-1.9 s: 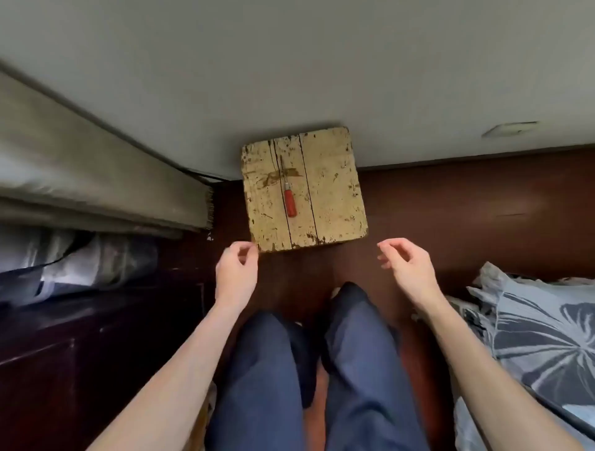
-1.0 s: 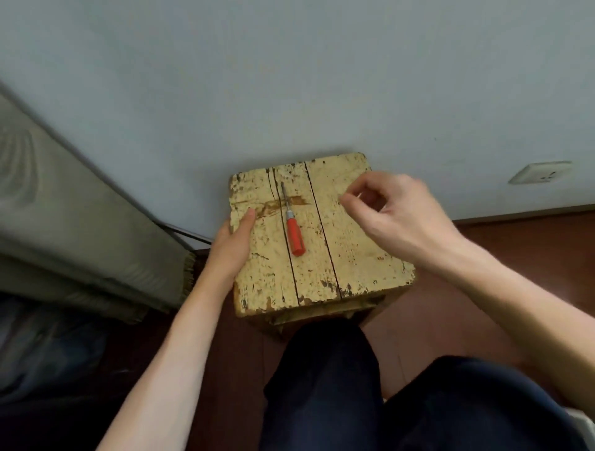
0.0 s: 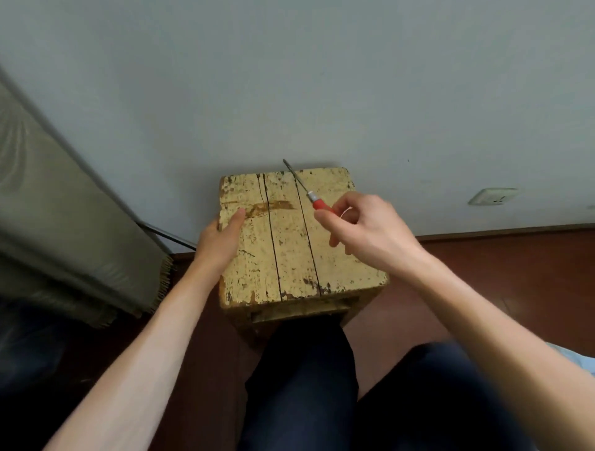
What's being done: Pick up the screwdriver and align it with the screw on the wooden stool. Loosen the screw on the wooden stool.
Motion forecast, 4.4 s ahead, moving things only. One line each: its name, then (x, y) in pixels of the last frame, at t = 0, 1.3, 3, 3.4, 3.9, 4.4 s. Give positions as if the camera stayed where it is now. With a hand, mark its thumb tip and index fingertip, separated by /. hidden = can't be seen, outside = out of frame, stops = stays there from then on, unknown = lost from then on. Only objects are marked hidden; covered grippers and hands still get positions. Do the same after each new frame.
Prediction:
red-handled screwdriver: (318, 203) (481, 304) hidden (471, 289) (457, 280) (435, 279)
left hand: (243, 206)/(239, 214) (267, 222)/(230, 206) unknown
right hand: (317, 208)/(329, 222) (512, 294)/(488, 285) unknown

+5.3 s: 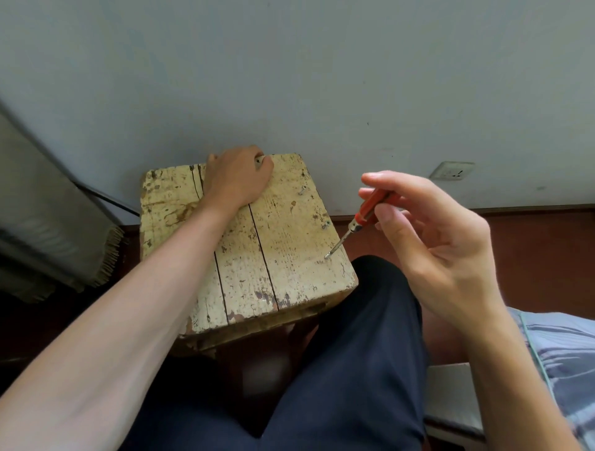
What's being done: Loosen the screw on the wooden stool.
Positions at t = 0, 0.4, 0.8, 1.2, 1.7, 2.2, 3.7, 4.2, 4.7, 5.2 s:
right hand: (383, 211)/(371, 180) (374, 205)/(379, 182) (385, 214)/(378, 180) (374, 212)/(375, 185) (377, 222)/(368, 187) (374, 223)/(377, 184) (388, 227)/(369, 190) (378, 221)/(385, 181) (386, 227)/(374, 191) (383, 221)/(384, 182)

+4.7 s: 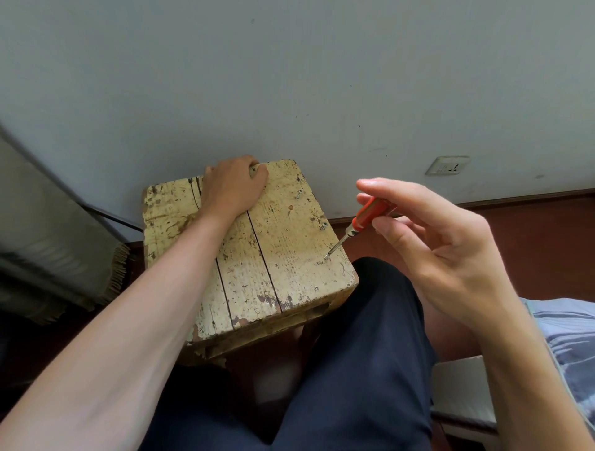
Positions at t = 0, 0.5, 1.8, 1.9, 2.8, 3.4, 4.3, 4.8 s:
right hand: (379, 224)/(363, 190) (375, 218)/(372, 181) (379, 221)/(367, 180) (375, 221)/(367, 181) (371, 224)/(362, 184) (383, 224)/(371, 174) (378, 227)/(362, 179) (358, 215)/(353, 178)

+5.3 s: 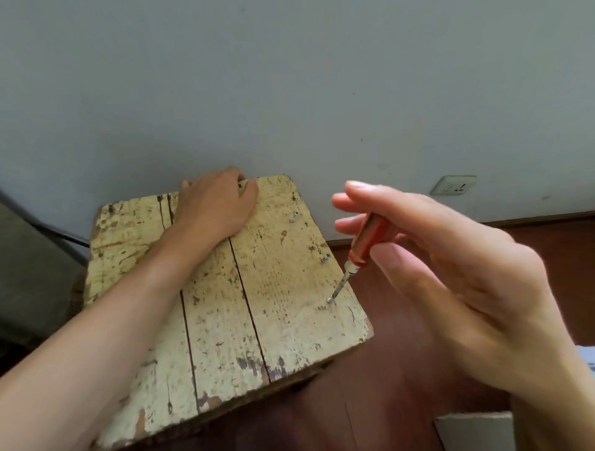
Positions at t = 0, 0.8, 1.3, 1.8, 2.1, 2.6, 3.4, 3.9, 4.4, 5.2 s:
red-handled screwdriver: (358, 256) (372, 262) (379, 266) (383, 257) (386, 258) (389, 260) (392, 261) (392, 271) stops
small metal screw: (330, 301) (325, 327) (323, 326) (327, 322) stops
right hand: (384, 243)/(353, 189) (374, 242)/(393, 191) (395, 253)/(411, 198) (404, 246)/(418, 182) (396, 248)/(423, 188) (420, 253)/(422, 191) (425, 252)/(426, 203) (410, 254)/(430, 209) (429, 259)/(432, 197) (427, 257)/(438, 195)

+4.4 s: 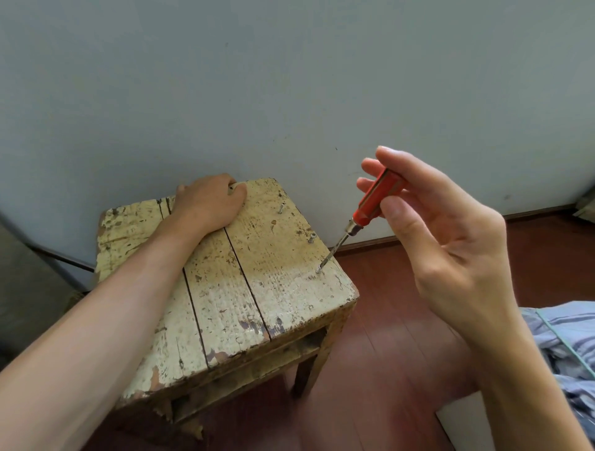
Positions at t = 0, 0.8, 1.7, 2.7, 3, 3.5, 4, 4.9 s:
right hand: (390, 206)/(385, 157) (387, 204)/(388, 154) (375, 203)/(386, 154) (384, 207)/(380, 152) (368, 206)/(380, 159) (391, 205)/(389, 156) (377, 201)/(393, 162) (374, 202)/(390, 151)

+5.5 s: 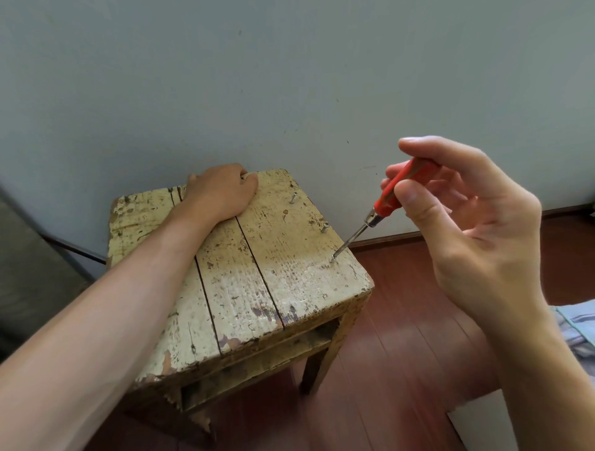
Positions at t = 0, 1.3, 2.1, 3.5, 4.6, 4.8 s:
right hand: (402, 187)/(409, 146) (399, 187)/(407, 131) (404, 193)/(414, 130) (385, 190)/(404, 146) (402, 193)/(403, 135) (402, 193)/(402, 138)

